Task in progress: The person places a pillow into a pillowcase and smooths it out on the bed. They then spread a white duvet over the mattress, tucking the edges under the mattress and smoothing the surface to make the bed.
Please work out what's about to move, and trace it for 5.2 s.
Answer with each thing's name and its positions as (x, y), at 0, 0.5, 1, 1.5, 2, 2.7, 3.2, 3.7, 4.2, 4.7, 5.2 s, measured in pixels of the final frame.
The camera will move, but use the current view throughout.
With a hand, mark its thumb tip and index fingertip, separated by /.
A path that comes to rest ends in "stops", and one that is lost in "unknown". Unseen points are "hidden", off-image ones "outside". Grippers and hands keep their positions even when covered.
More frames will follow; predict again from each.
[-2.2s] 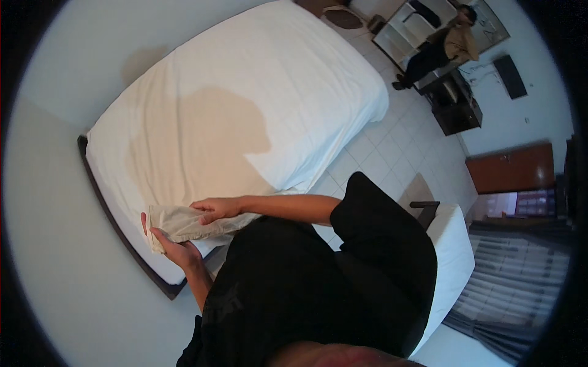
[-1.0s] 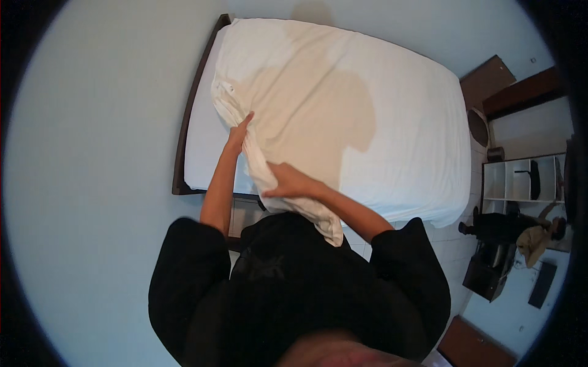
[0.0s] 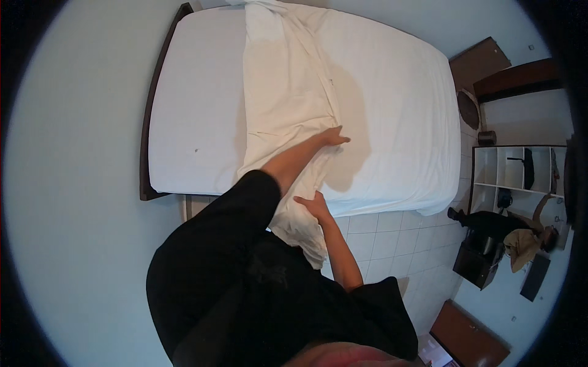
white duvet: (345, 115) (345, 133) (349, 156) (360, 159) (369, 150) (363, 116) (367, 117) (364, 117) (362, 113) (366, 108) (369, 110)
left hand: (345, 138)/(339, 122) (273, 183)/(259, 181) (266, 217)/(261, 218) (263, 223)/(255, 222) (348, 219)/(326, 205) (362, 221)/(352, 205) (365, 218)/(359, 206) (329, 113)/(313, 109) (321, 100)/(316, 101) (334, 85)/(329, 84) (336, 83)/(332, 81)
right hand: (293, 198)/(297, 191) (350, 212)/(353, 210) (358, 224)/(361, 224) (357, 230)/(359, 228) (339, 246)/(341, 241) (322, 116)/(331, 110) (346, 104)/(347, 106) (329, 114)/(327, 111) (333, 102)/(332, 101) (340, 85)/(338, 83) (341, 86)/(339, 81)

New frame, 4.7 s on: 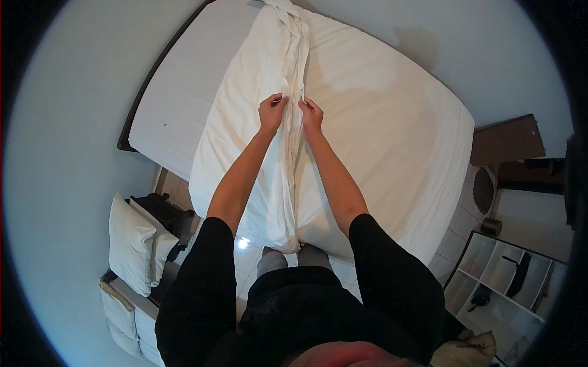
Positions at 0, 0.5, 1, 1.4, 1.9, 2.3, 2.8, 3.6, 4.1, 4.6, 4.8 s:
white duvet: (331, 136) (330, 138) (330, 137) (329, 138) (329, 136) (327, 139) (330, 139) (330, 166) (331, 181) (331, 180) (337, 178)
left hand: (286, 98)/(283, 97) (288, 97)/(285, 93) (287, 97)/(286, 94) (277, 95)/(275, 92) (285, 97)/(284, 92) (287, 125)/(285, 113) (297, 221)/(293, 215) (286, 228)/(286, 232) (261, 247)/(262, 250) (292, 243)/(276, 224) (301, 247)/(285, 229)
right hand: (298, 100)/(300, 98) (291, 101)/(293, 95) (293, 101)/(294, 94) (296, 99)/(299, 93) (288, 99)/(289, 93) (293, 111)/(293, 107) (303, 163)/(309, 163) (295, 224)/(299, 219) (315, 222)/(313, 222) (277, 224)/(280, 214) (295, 231)/(297, 221)

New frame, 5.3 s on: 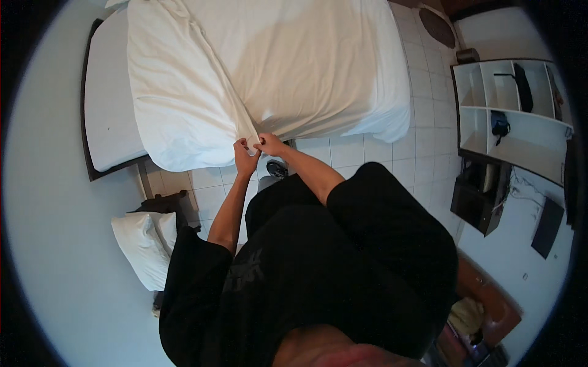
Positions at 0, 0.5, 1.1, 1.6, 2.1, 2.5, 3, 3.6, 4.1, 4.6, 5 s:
white duvet: (266, 78) (269, 78) (273, 72) (263, 53) (268, 51) (268, 51) (268, 51) (320, 11) (317, 10) (316, 11) (266, 52)
left hand: (260, 148)/(244, 138) (265, 162)/(257, 160) (267, 178)/(258, 179) (244, 111)/(232, 109) (387, 112)/(371, 86) (401, 70)/(391, 57) (402, 54)/(397, 61) (373, 7)/(377, 8) (372, 8)/(377, 9) (379, 7)/(385, 7) outside/(369, 11)
right hand: (253, 145)/(255, 142) (255, 148)/(256, 147) (277, 170)/(278, 164) (354, 131)/(357, 129) (408, 118)/(410, 119) (426, 85)/(426, 87) (380, 1)/(382, 5) outside outside outside outside

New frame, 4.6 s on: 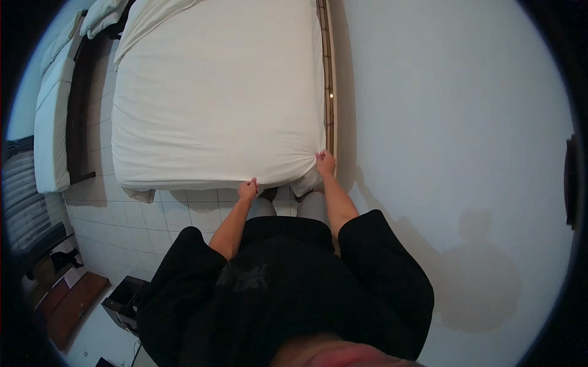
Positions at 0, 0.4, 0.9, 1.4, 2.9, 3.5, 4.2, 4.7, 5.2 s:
white duvet: (221, 92) (218, 67) (218, 67) (218, 67) (220, 51) (220, 42) (218, 45) stops
left hand: (255, 178)/(258, 187) (271, 161)/(259, 170) (276, 159)/(253, 168) (267, 145)/(262, 159) (219, 76)/(231, 88) (234, 39)/(240, 48) outside stops
right hand: (316, 154)/(320, 157) (340, 153)/(341, 154) (370, 116)/(372, 116) (331, 28)/(334, 27) outside outside outside outside outside

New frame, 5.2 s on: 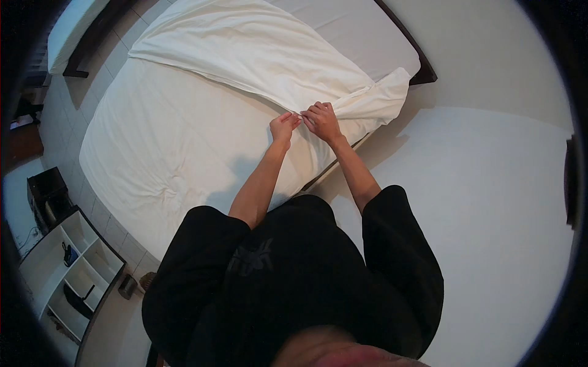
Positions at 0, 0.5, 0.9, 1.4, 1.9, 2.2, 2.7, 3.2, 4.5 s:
white duvet: (221, 112) (223, 110) (237, 100) (248, 102) (238, 104) (232, 110) (208, 121) (209, 125) (196, 122)
left hand: (295, 113)/(294, 113) (294, 115)/(290, 117) (314, 120)/(313, 125) (366, 121)/(364, 112) (354, 144)/(353, 140) (325, 168)/(323, 162) (281, 111)/(281, 117) (223, 150)/(224, 152) (195, 264)/(187, 255)
right hand: (305, 117)/(304, 114) (318, 125)/(317, 119) (374, 105)/(374, 100) (389, 92)/(394, 88) (399, 139)/(399, 132) (369, 194)/(370, 189) (358, 211)/(361, 208) (321, 231)/(322, 230) (196, 216)/(177, 193)

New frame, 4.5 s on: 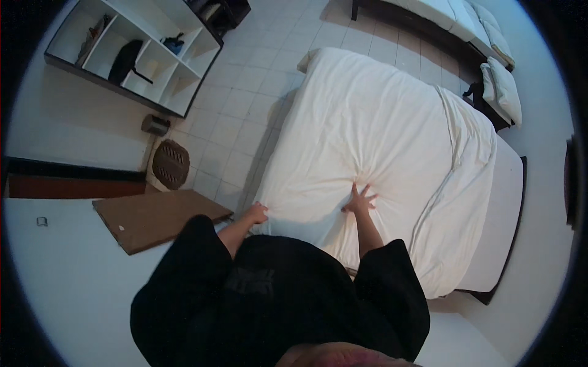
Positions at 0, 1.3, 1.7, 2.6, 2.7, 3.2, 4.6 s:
left hand: (268, 221)/(270, 207) (286, 173)/(288, 169) (291, 147)/(300, 141) (287, 155)/(307, 150) (287, 154)/(307, 149) (287, 150)/(298, 146) (337, 59)/(335, 63)
right hand: (343, 212)/(356, 183) (294, 188)/(319, 167) (294, 188)/(319, 168) (297, 187)/(322, 167) (296, 186)/(322, 166) (296, 188)/(321, 168) (351, 113)/(350, 115)

